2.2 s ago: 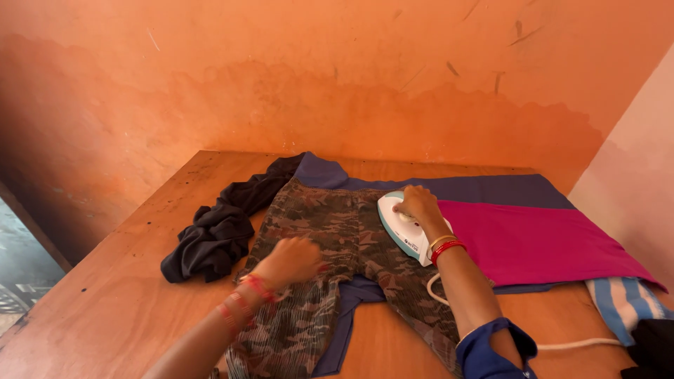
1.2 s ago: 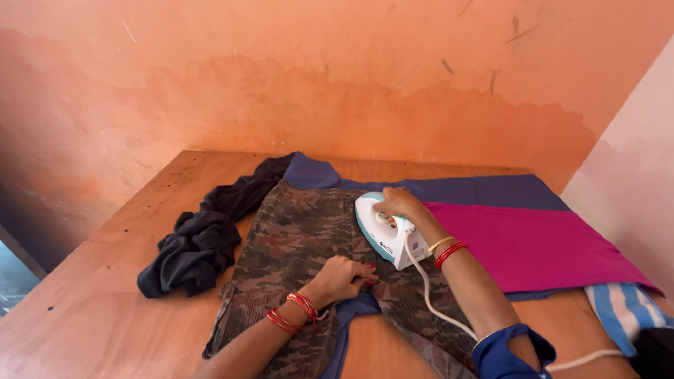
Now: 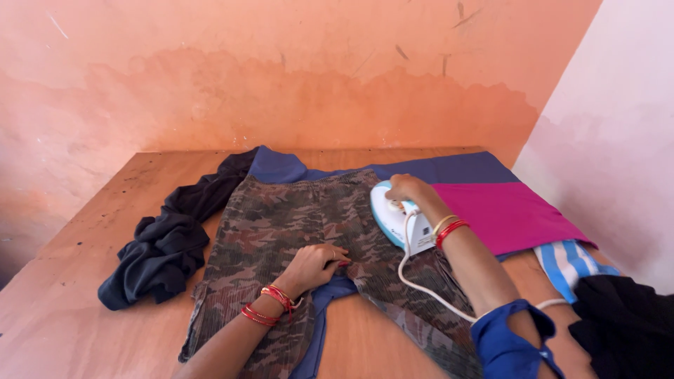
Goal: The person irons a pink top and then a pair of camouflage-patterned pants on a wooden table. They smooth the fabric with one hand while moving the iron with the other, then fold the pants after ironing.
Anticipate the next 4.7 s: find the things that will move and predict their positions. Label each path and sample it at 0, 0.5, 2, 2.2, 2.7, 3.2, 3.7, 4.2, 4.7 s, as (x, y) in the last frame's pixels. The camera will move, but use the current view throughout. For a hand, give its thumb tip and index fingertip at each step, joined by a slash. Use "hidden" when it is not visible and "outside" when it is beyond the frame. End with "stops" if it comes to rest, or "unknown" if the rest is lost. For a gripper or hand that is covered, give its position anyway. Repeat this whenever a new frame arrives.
white and teal electric iron: (401, 217) (386, 236) (375, 244) (376, 244) (275, 230) (285, 228) (292, 218) (312, 219) (323, 231)
left hand: (336, 264)/(346, 260) (339, 262)/(339, 260) (259, 233)/(253, 215) (248, 232)/(230, 209) (229, 227)/(228, 209) (229, 228)/(240, 208) (244, 228)/(242, 210) (239, 227)/(240, 208) (235, 225)/(239, 208)
right hand: (390, 197)/(397, 192) (363, 215)/(378, 208) (353, 230)/(358, 226) (352, 229)/(357, 221) (257, 206)/(261, 196) (269, 200)/(279, 183) (281, 189)/(289, 179) (300, 196)/(306, 188) (311, 226)/(301, 207)

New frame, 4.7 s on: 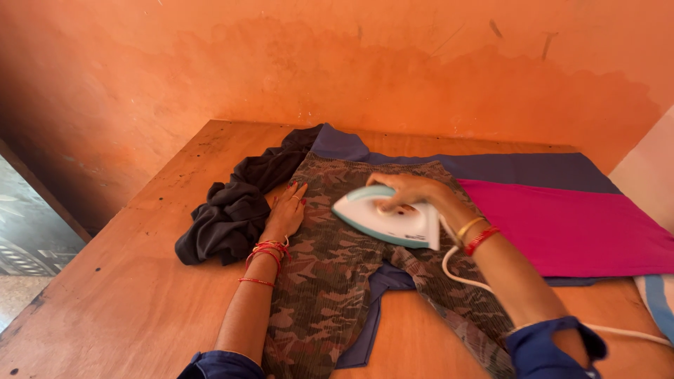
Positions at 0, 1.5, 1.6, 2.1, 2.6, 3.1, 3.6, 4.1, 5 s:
white and teal electric iron: (390, 218) (455, 237) (452, 239) (423, 208) (457, 242) (360, 228) (323, 209) (342, 216) (339, 223)
left hand: (299, 201)/(304, 184) (297, 202)/(301, 185) (296, 203)/(295, 183) (289, 200)/(294, 184) (334, 241)/(335, 212) (283, 275)/(284, 257) (277, 269)/(272, 270) (268, 265)/(269, 258) (262, 273)/(269, 249)
right hand: (379, 212)/(369, 190) (442, 232)/(444, 222) (436, 234)/(439, 221) (416, 195)/(431, 192) (450, 238)/(440, 224) (344, 207)/(344, 189) (316, 186)/(315, 170) (338, 196)/(341, 184) (322, 200)/(331, 192)

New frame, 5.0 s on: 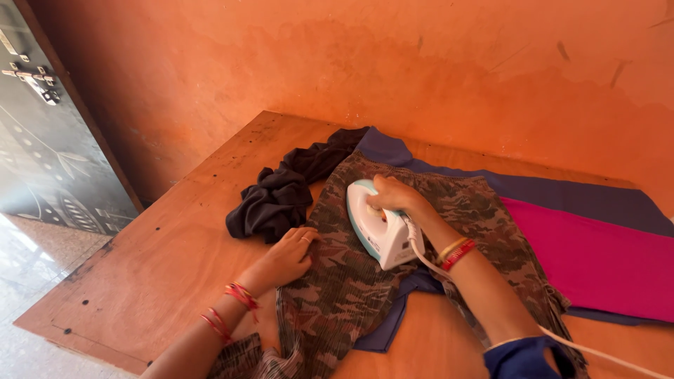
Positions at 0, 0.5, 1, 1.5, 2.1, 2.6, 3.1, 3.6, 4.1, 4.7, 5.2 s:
white and teal electric iron: (381, 224) (353, 259) (372, 288) (356, 259) outside (670, 367) (528, 317) (476, 261) (534, 353) (479, 276) outside
left hand: (309, 257)/(317, 236) (304, 273)/(298, 234) (300, 271)/(289, 237) (290, 267)/(283, 237) (289, 253)/(302, 238) (523, 376)/(552, 364) outside outside/(486, 373) (418, 265)/(432, 258) (411, 260)/(420, 264) (409, 261)/(420, 262)
right hand: (369, 200)/(377, 194) (334, 232)/(345, 223) (354, 263)/(360, 251) (343, 232)/(351, 215) outside (644, 322)/(647, 296) (508, 284)/(512, 262) (461, 231)/(475, 226) (520, 326)/(519, 312) (471, 243)/(484, 235) (558, 361)/(569, 343)

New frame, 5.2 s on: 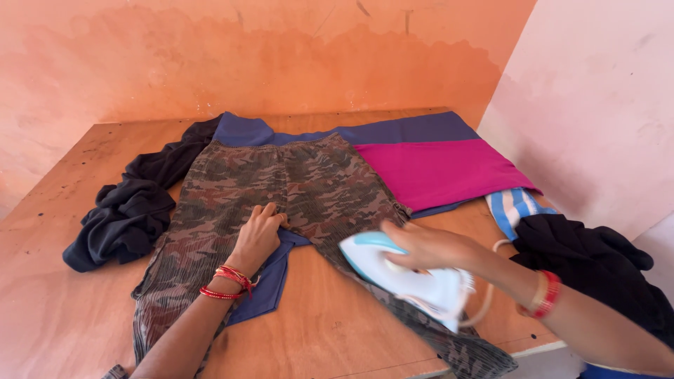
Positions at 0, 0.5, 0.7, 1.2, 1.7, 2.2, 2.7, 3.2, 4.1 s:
white and teal electric iron: (409, 278) (488, 295) (429, 264) (352, 202) (348, 200) (333, 173) (351, 181) (349, 167) (325, 177)
left hand: (274, 227)/(284, 224) (356, 273)/(365, 252) (370, 314)/(385, 306) (370, 327)/(377, 325) (306, 199)/(310, 193) (316, 197)/(309, 178) (316, 194)/(308, 177) (315, 194)/(309, 177) (292, 180)/(288, 175)
right hand: (384, 257)/(392, 241) (460, 272)/(464, 250) (411, 241)/(407, 220) (335, 177)/(341, 171) (333, 177)/(336, 173) (330, 149)/(330, 146) (343, 155)/(343, 150) (344, 147)/(346, 141) (313, 156)/(319, 149)

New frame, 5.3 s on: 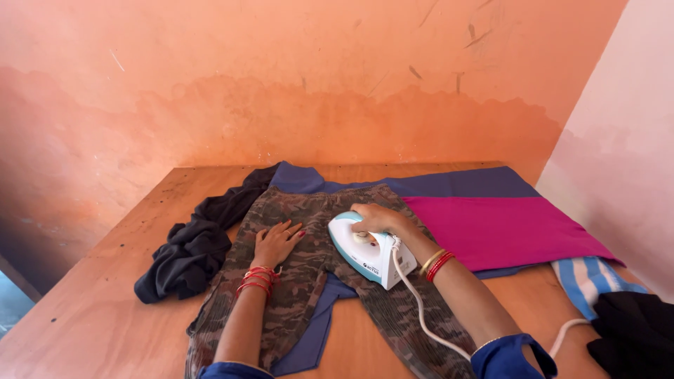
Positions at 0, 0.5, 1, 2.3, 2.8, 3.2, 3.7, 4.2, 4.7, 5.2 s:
white and teal electric iron: (370, 247) (350, 232) (334, 234) (378, 245) (386, 235) (384, 227) (398, 267) (446, 337) (476, 365) (441, 302)
left hand: (299, 233)/(298, 221) (291, 226)/(287, 212) (280, 226)/(287, 206) (294, 225)/(289, 211) (343, 232)/(341, 216) (342, 232)/(340, 215) (338, 231)/(339, 215) (338, 230)/(338, 215) (361, 260)/(366, 255) (362, 293)/(363, 287)
right hand: (352, 229)/(351, 218) (338, 210)/(344, 202) (317, 219)/(317, 210) (362, 227)/(370, 212) (373, 210)/(382, 198) (374, 204)/(380, 190) (379, 246)/(388, 237) (424, 313)/(436, 300) (454, 332)/(467, 318) (414, 272)/(425, 251)

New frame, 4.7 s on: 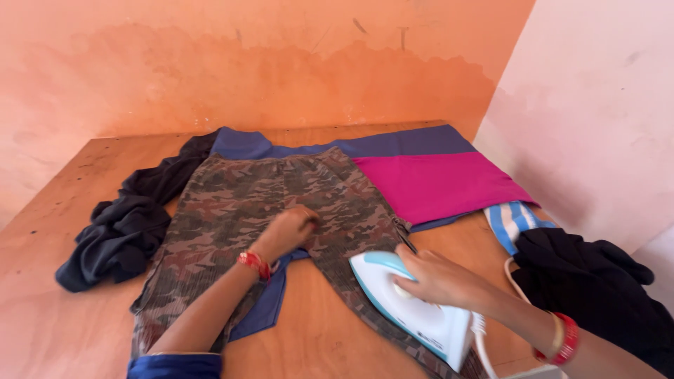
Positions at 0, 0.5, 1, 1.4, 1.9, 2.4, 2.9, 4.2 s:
white and teal electric iron: (414, 306) (385, 256) (349, 192) (350, 185) (373, 210) (390, 279) (449, 318) (397, 276)
left hand: (310, 225)/(315, 220) (311, 256)/(312, 249) (306, 254)/(304, 250) (306, 253)/(305, 247) (310, 249)/(300, 248) (306, 241)/(297, 245) (304, 246)/(298, 245) (302, 239)/(303, 234)
right hand: (395, 280)/(407, 267) (360, 230)/(370, 211) (342, 161)/(350, 155) (342, 157)/(346, 153) (355, 182)/(355, 170) (373, 255)/(357, 225) (427, 300)/(399, 262) (389, 249)/(382, 220)

